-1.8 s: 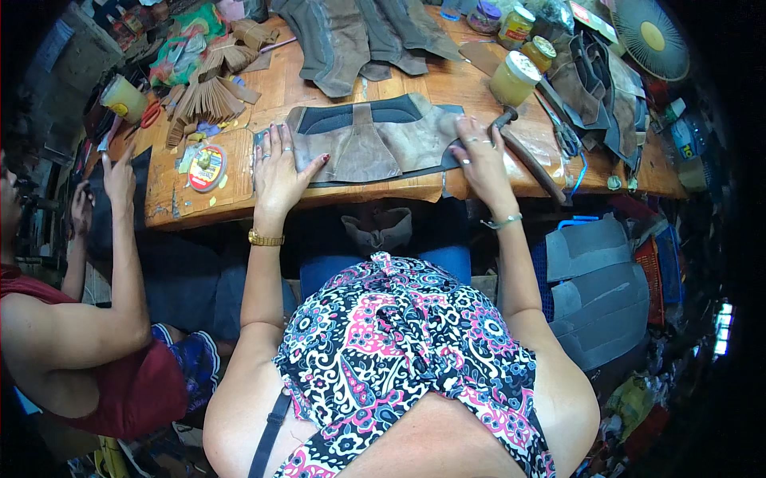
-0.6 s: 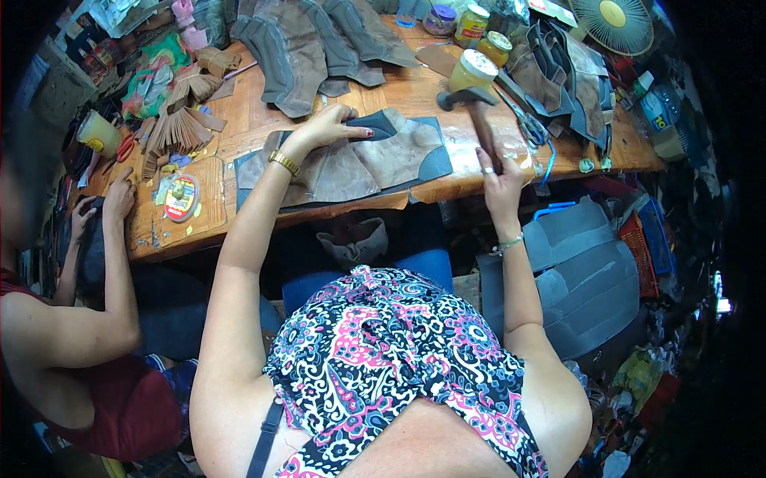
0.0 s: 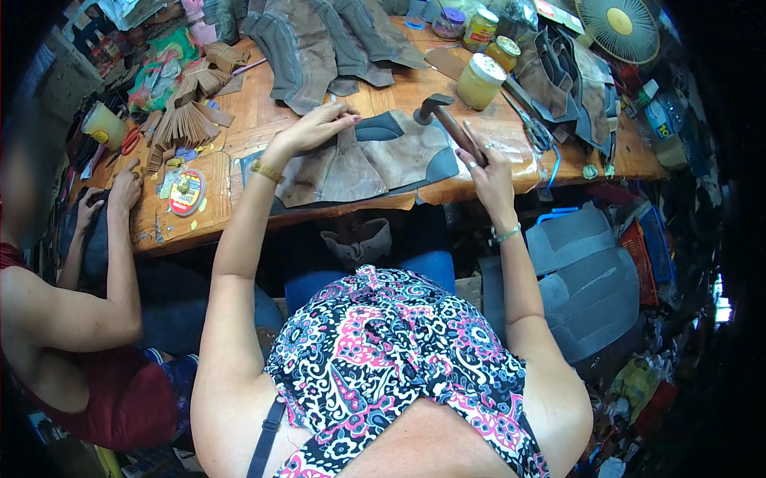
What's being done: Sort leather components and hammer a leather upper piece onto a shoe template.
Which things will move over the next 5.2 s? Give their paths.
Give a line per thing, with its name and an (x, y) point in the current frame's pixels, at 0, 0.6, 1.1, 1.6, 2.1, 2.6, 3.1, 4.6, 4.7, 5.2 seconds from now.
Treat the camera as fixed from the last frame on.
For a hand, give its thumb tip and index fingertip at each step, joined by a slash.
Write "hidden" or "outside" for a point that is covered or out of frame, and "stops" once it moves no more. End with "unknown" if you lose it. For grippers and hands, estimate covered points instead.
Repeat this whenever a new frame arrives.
wooden-handled hammer: (452, 127) (413, 155) (400, 148) (377, 153) (350, 149) (314, 160) (292, 151) (495, 149) (494, 147) (508, 157)
brown leather upper on gray backing: (353, 165) (354, 167) (351, 167) (346, 165) (342, 170) (346, 159) (370, 155) (393, 179) (399, 179) (454, 215)
left hand: (357, 128)/(356, 116) (345, 138)/(346, 125) (341, 141)/(341, 130) (335, 136)/(343, 125) (326, 136)/(335, 126) (312, 142)/(334, 126) (326, 136)/(349, 121) (391, 160)/(371, 143) (402, 158)/(376, 141) (430, 211)/(425, 167)
right hand: (463, 155)/(472, 134) (424, 183)/(425, 152) (414, 180)/(411, 148) (396, 185)/(393, 153) (367, 179)/(358, 145) (334, 179)/(321, 150) (317, 175)/(303, 143) (504, 156)/(516, 137) (489, 145)/(506, 118) (458, 204)/(458, 159)

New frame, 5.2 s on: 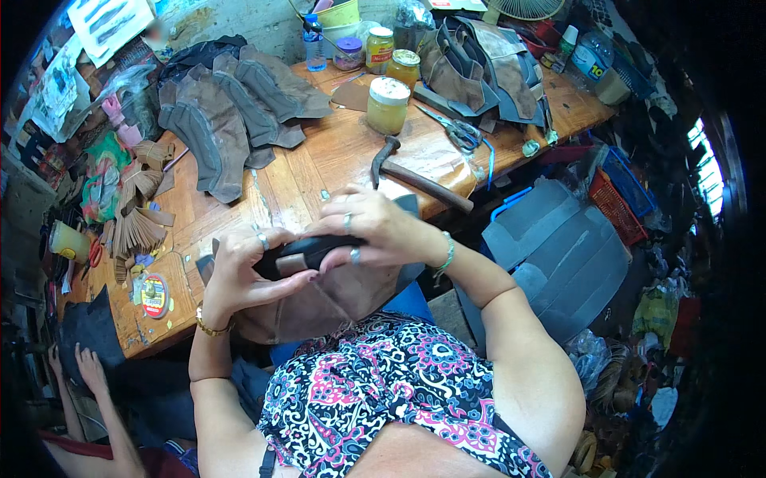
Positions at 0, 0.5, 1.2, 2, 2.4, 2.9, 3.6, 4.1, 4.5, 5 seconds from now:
brown leather upper on gray backing: (317, 287) (501, 31) (482, 53) stops
gray backing sheet: (592, 293) (592, 293) (592, 293) (572, 268) (572, 270) (573, 274) (567, 265) (558, 238) (398, 253) (281, 235)
left hand: (308, 284)/(295, 246) (306, 234)/(294, 210) (324, 227)/(316, 205) (317, 227)/(310, 208) (318, 225)/(311, 205) (317, 227)/(311, 208) (310, 229)/(304, 211) (306, 232)/(299, 212) (362, 234)/(353, 190) (204, 251)/(191, 237)
right hand: (324, 273)/(312, 234) (537, 20)/(541, 18) (504, 110)/(510, 100) (576, 254)/(598, 257) (588, 258)/(604, 253) (590, 257)/(594, 265) (596, 227)/(597, 226) (588, 223)/(584, 218) (422, 242)/(408, 232) (351, 200)/(335, 178)

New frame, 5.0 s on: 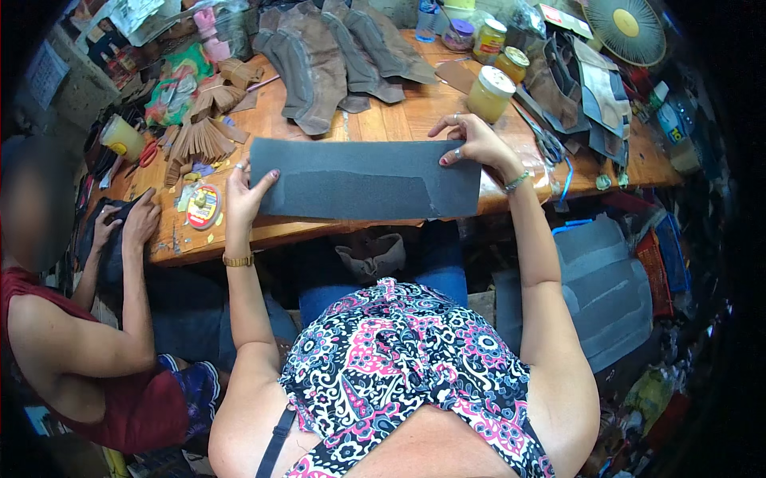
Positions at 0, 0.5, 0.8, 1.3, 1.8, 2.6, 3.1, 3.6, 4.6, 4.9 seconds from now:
gray backing sheet: (363, 179) (346, 184) (335, 186) (412, 185) stops
brown leather upper with black collar: (389, 45) (389, 45) (363, 28) (389, 61) (356, 209) (341, 183) stops
left hand: (277, 171)/(266, 154) (299, 193)/(267, 159) (302, 201)/(274, 167) (280, 179)/(248, 145) (264, 194)/(259, 183) (258, 187)/(234, 168) (260, 187)/(230, 169) (257, 188)/(227, 171) (262, 186)/(233, 168) (279, 188)/(269, 168)
right hand: (447, 166)/(436, 141) (399, 74)/(388, 55) (410, 50)/(395, 41) (459, 65)/(448, 37) (449, 187)/(445, 152) (421, 150)/(422, 141) (419, 147)/(427, 137) (414, 149)/(422, 139) (417, 147)/(422, 135) (417, 160)/(413, 150)

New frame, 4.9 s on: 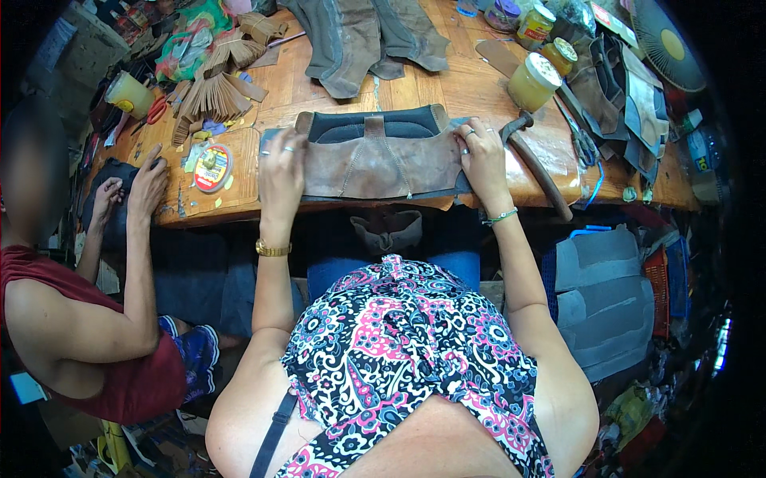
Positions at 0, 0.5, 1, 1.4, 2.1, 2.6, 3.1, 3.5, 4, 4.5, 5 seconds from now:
wooden-handled hammer: (535, 164) (535, 164) (526, 152) (524, 150) (553, 135) (499, 129) (483, 134) (465, 148) (429, 152) (419, 142) (373, 150)
left hand: (308, 155)/(298, 132) (338, 164)/(319, 125) (386, 142)/(371, 118) (388, 145)/(373, 119) (385, 144)/(375, 123) (388, 144)/(388, 108) (379, 146)/(378, 114) (379, 147)/(382, 115) (379, 143)/(384, 112) (372, 127)/(383, 107) (364, 130)/(375, 114)
right hand: (460, 143)/(458, 131) (477, 152)/(485, 135) (518, 177)/(522, 167) (534, 167)/(541, 153) (542, 157)/(552, 136) (501, 143)/(508, 122) (486, 150)/(493, 126) (467, 169)/(473, 140) (439, 173)/(443, 141) (423, 168)/(426, 132) (390, 169)/(385, 136)

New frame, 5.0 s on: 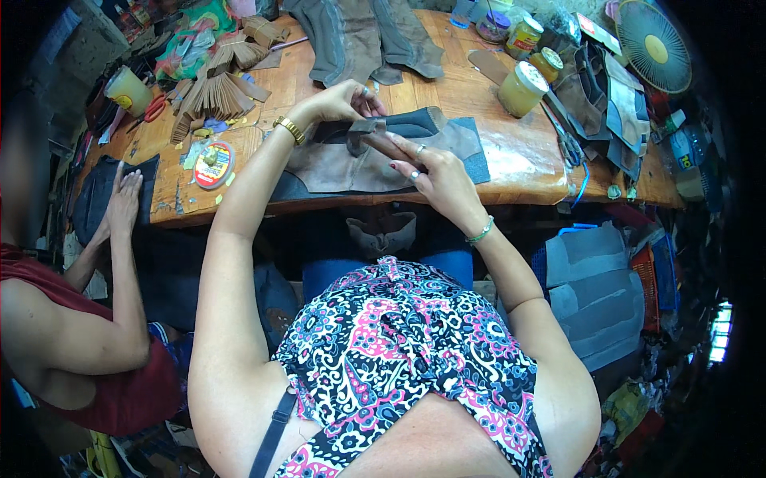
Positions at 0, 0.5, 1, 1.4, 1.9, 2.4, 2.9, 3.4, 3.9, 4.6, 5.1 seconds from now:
wooden-handled hammer: (385, 146) (375, 144) (331, 139) (311, 118) (295, 147) (301, 150) (513, 149) (538, 167) stops
gray backing sheet: (475, 167) (475, 167) (475, 167) (475, 167) (475, 167) (475, 167) (497, 174) (358, 144) (509, 6) (625, 148) (602, 148)
brown leather upper with black collar: (373, 160) (367, 162) (364, 159) (369, 154) (376, 152) (389, 150) (406, 160) (464, 190) (656, 89) (643, 92) (643, 159)
brown leather upper with black collar: (342, 36) (342, 36) (342, 36) (342, 36) (342, 36) (342, 36) (342, 36) (342, 36) (342, 36) (349, 23) (371, 20)
left hand: (371, 130)/(381, 116) (355, 128)/(379, 113) (333, 123)/(347, 114) (325, 118)/(348, 112) (325, 114)/(345, 107) (333, 113)/(351, 109) (398, 146)/(375, 123) (483, 191)/(463, 150) (525, 106)/(529, 46) (350, 37)/(317, 27) (347, 25)/(336, 15)
right hand: (398, 167)/(395, 135) (383, 164)/(378, 133) (341, 155)/(333, 126) (320, 137)/(316, 111) (307, 159)/(297, 132) (319, 177)/(312, 150) (519, 162)/(531, 153) (506, 173)/(528, 110) (644, 110)/(650, 108) (661, 105)/(665, 105) (640, 125)/(655, 119)

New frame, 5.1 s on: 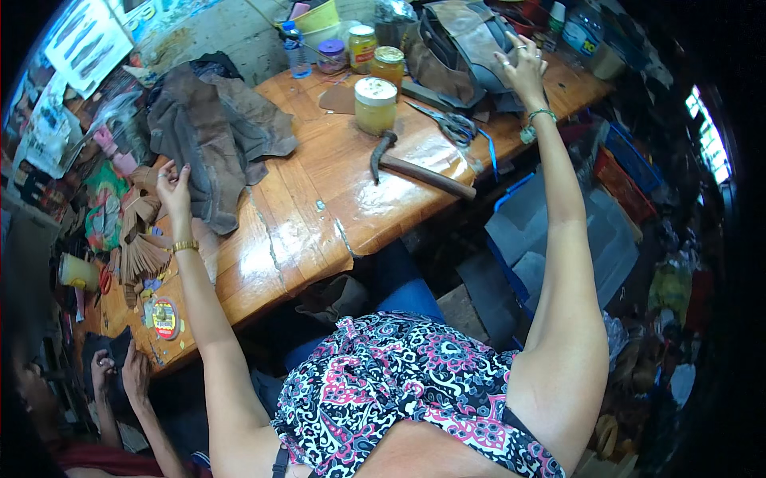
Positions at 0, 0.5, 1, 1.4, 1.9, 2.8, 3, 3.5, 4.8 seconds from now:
brown leather upper with black collar: (201, 146) (213, 175) (240, 208) (235, 227) (243, 240) (229, 246) (229, 242) (124, 336) (249, 329)
gray backing sheet: (512, 221) (512, 221) (512, 221) (512, 221) (512, 221) (559, 154) (536, 129) (318, 227) (228, 273)
left hand: (185, 166)/(174, 161) (202, 200)/(183, 178) (229, 239)/(215, 216) (231, 248)/(219, 224) (228, 257)/(223, 237) (211, 281)/(218, 252) (221, 284)/(223, 252) (135, 339)/(115, 369) (226, 302)/(223, 289)
right hand: (496, 51)/(508, 32) (552, 201)/(562, 185) (574, 239)/(597, 240) (592, 233)/(600, 234) (592, 228)/(602, 224) (572, 169)/(572, 165) (562, 122)/(572, 114) (333, 247)/(320, 249) (351, 203)/(316, 213)

